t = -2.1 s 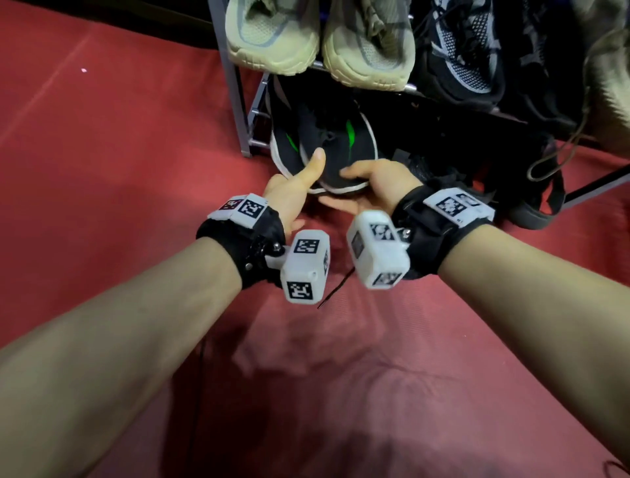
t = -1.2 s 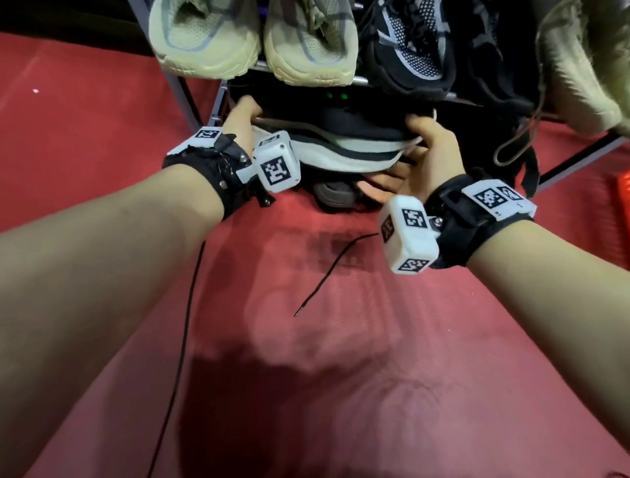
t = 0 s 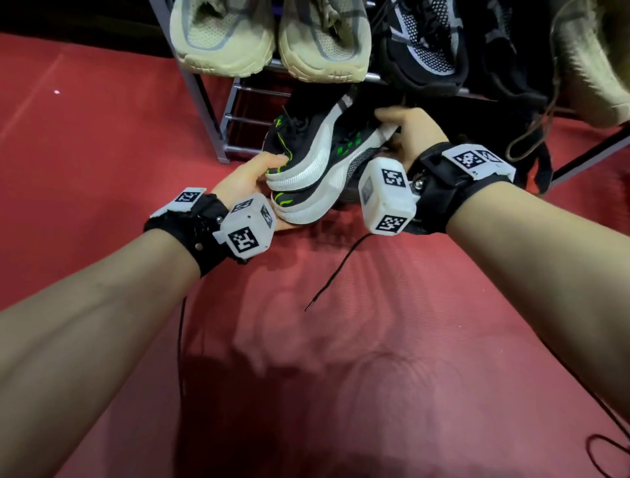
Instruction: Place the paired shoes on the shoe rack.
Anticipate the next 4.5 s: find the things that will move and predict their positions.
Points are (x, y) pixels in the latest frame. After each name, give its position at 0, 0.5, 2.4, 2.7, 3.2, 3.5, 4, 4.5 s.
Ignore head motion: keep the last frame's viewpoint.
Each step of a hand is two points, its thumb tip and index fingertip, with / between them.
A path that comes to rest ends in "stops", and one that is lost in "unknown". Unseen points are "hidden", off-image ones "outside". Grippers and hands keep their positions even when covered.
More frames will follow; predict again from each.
black sneaker with green stripes: (305, 138) (262, 126) (244, 130) stops
black sneaker with green stripes: (335, 172) (306, 137) (299, 140) (299, 141) (299, 141) (299, 141) (299, 141) (307, 124)
left hand: (292, 163)/(308, 169) (266, 145)/(268, 166) (235, 157)/(245, 187) (296, 196)/(286, 226) (400, 195)/(396, 186) (456, 202)/(464, 148) (461, 202)/(470, 171) (346, 216)/(345, 145)
right hand: (369, 120)/(368, 124) (289, 179)/(315, 161) (311, 185)/(315, 180) (388, 210)/(390, 216) (503, 202)/(530, 172) (501, 212)/(524, 169) (509, 212)/(524, 172) (394, 207)/(409, 143)

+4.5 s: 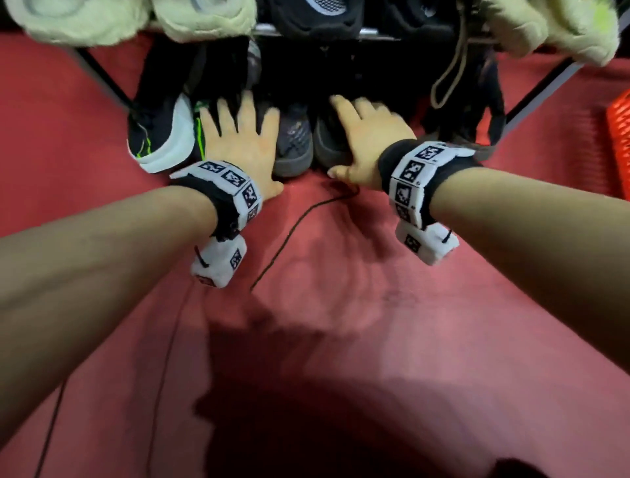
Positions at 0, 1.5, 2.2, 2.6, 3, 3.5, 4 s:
black sneaker with green stripes: (163, 108) (153, 95) (158, 94) (153, 95) (144, 89) (141, 91) (134, 94)
black sneaker with green stripes: (226, 94) (222, 110) (244, 91) (236, 100) (227, 93) stops
left hand: (284, 190)/(270, 112) (191, 159)/(182, 105) (200, 139)/(186, 88) (219, 158)/(182, 107) (203, 159)/(177, 97) (197, 154)/(182, 102) (230, 167)/(220, 87)
right hand: (330, 175)/(339, 102) (249, 170)/(230, 100) (255, 155)/(242, 100) (256, 163)/(233, 127) (240, 151)/(219, 107) (237, 152)/(215, 108) (247, 140)/(255, 71)

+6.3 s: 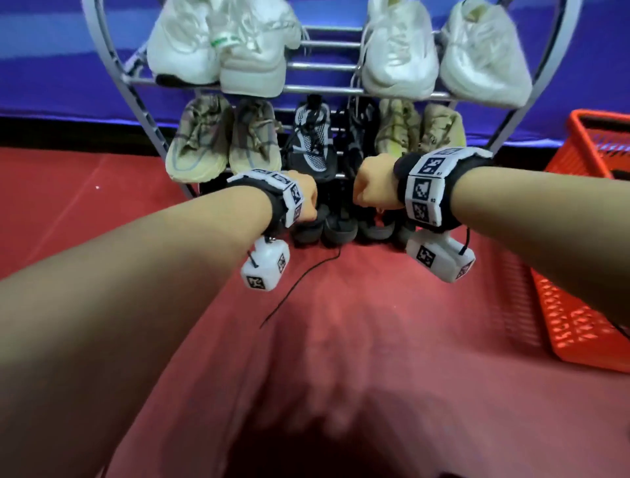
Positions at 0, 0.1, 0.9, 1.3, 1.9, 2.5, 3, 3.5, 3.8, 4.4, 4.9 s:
beige and lime knit sneaker: (397, 128) (397, 128) (397, 128) (399, 145) (399, 137) (350, 178) (343, 172) (352, 218) (356, 197) hidden hidden
beige and lime knit sneaker: (442, 128) (442, 128) (442, 128) (447, 146) (453, 139) (406, 149) (373, 139) (365, 165) (361, 149) stops
right hand: (361, 200)/(363, 207) (373, 183)/(371, 191) (455, 197)/(459, 206) (446, 179)/(440, 183) (437, 174)/(431, 167) (428, 197)/(424, 183) (418, 180)/(424, 181) (434, 189)/(428, 189) (425, 140)/(426, 158) unknown

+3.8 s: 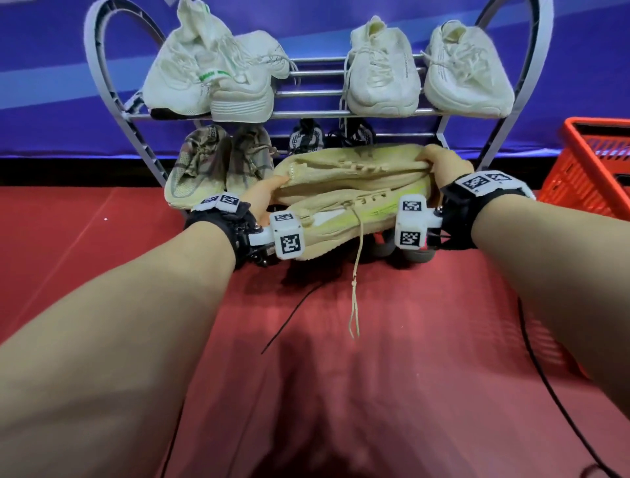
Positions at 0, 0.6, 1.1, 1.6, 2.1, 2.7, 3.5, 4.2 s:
beige and lime knit sneaker: (349, 215) hidden hidden (418, 172) (456, 173) (458, 170) (432, 163) (432, 163)
beige and lime knit sneaker: (352, 168) (353, 166) (353, 164) (358, 158) (392, 164) (407, 154) (400, 148) (397, 152)

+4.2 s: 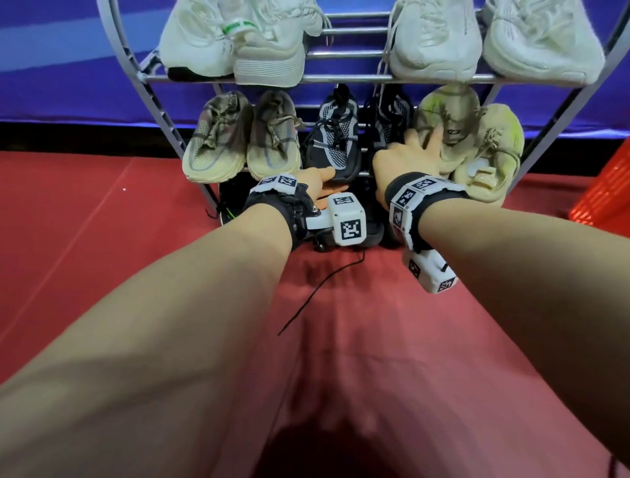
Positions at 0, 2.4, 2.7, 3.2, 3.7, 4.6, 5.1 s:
black and white mesh sneaker: (390, 123) (377, 141) (384, 138) (407, 145) (360, 140) (336, 127) (305, 134)
left hand: (331, 173)/(332, 177) (364, 170)/(374, 194) (370, 176)/(378, 180) (351, 171)/(351, 173) (277, 121)/(293, 135) (346, 152)/(350, 162) (296, 164)/(300, 163)
right hand: (389, 177)/(383, 171) (389, 176)/(384, 154) (391, 161)/(389, 135) (428, 125)/(424, 129) (443, 131)/(446, 142) (348, 150)/(353, 156) (350, 165)/(346, 192)

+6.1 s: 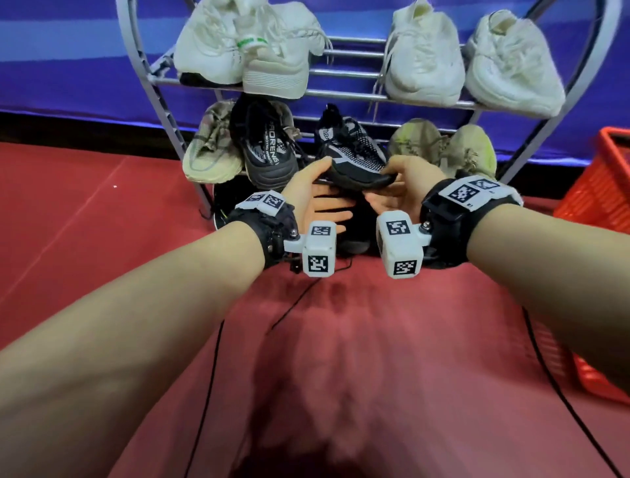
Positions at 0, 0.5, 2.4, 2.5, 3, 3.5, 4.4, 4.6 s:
black and white mesh sneaker: (352, 153) (442, 189) (359, 164) (368, 160) (384, 154) (382, 153) (373, 150) (376, 150)
black and white mesh sneaker: (264, 143) (264, 143) (264, 143) (264, 143) (264, 143) (264, 143) (311, 156) (322, 155)
left hand: (335, 161)/(348, 192) (356, 153)/(360, 168) (344, 174)/(349, 195) (351, 167)/(353, 190) (359, 165)/(363, 195) (359, 162)/(351, 190) (310, 182)/(314, 201) (315, 175)/(314, 190)
right hand: (383, 176)/(376, 185) (484, 203)/(464, 210) (376, 188)/(371, 176) (370, 195)/(362, 166) (361, 198)/(370, 173) (379, 200)/(372, 174) (363, 200)/(352, 175) (366, 202)/(352, 171)

